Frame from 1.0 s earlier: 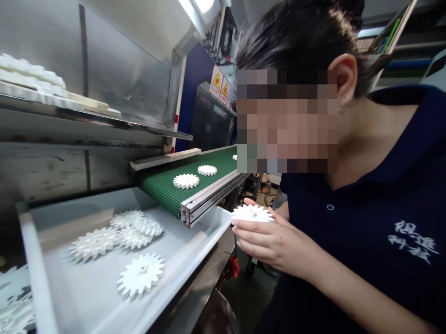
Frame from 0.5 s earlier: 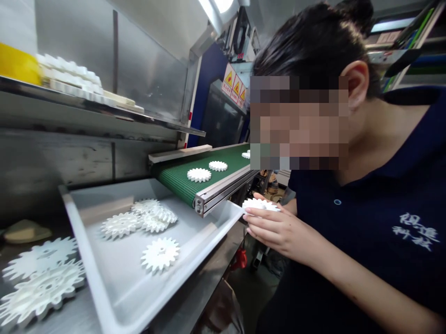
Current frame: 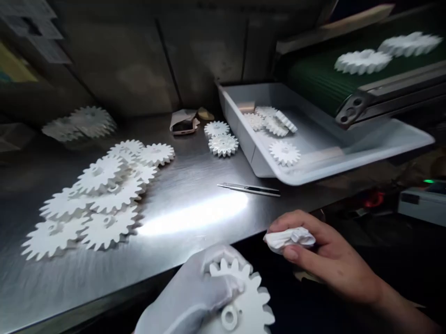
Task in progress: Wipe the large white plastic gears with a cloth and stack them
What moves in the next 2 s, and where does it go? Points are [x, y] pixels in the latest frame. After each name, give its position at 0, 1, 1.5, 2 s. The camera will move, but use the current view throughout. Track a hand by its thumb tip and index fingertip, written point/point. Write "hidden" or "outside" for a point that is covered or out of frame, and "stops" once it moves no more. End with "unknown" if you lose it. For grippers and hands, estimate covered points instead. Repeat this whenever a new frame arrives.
large white plastic gear: [236, 309] [269, 322] [277, 303] [294, 321]
crumpled white cloth: [289, 239] [307, 294] [316, 236] [321, 262]
left hand: [240, 272]/[246, 267] [288, 296]/[277, 301] [284, 269]/[282, 266] [295, 286]/[289, 294]
right hand: [281, 250]/[273, 232] [325, 316]/[301, 296] [310, 245]/[304, 232] [322, 287]/[313, 277]

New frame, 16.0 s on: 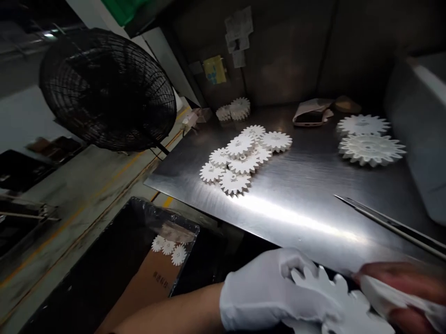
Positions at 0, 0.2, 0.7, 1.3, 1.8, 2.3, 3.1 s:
large white plastic gear: [338, 311] [313, 276] [306, 284] [281, 288] [274, 320] [265, 312] [266, 310]
crumpled white cloth: hidden hidden hidden [363, 284] [332, 318] [362, 316] [353, 323]
left hand: [349, 325]/[338, 297] [332, 300]/[334, 297] [327, 272]/[326, 270] [295, 258]/[288, 270] [299, 301]/[290, 303] [285, 284]/[272, 289] [290, 286]/[267, 291]

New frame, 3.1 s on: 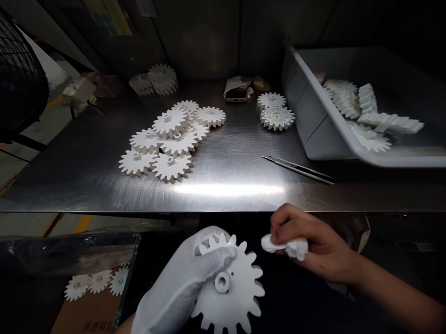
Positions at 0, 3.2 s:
large white plastic gear: [224, 283] [201, 278]
crumpled white cloth: [285, 246] [262, 230]
left hand: [241, 247]/[223, 264] [201, 247]/[201, 248]
right hand: [282, 251]/[273, 251] [264, 242]/[250, 229]

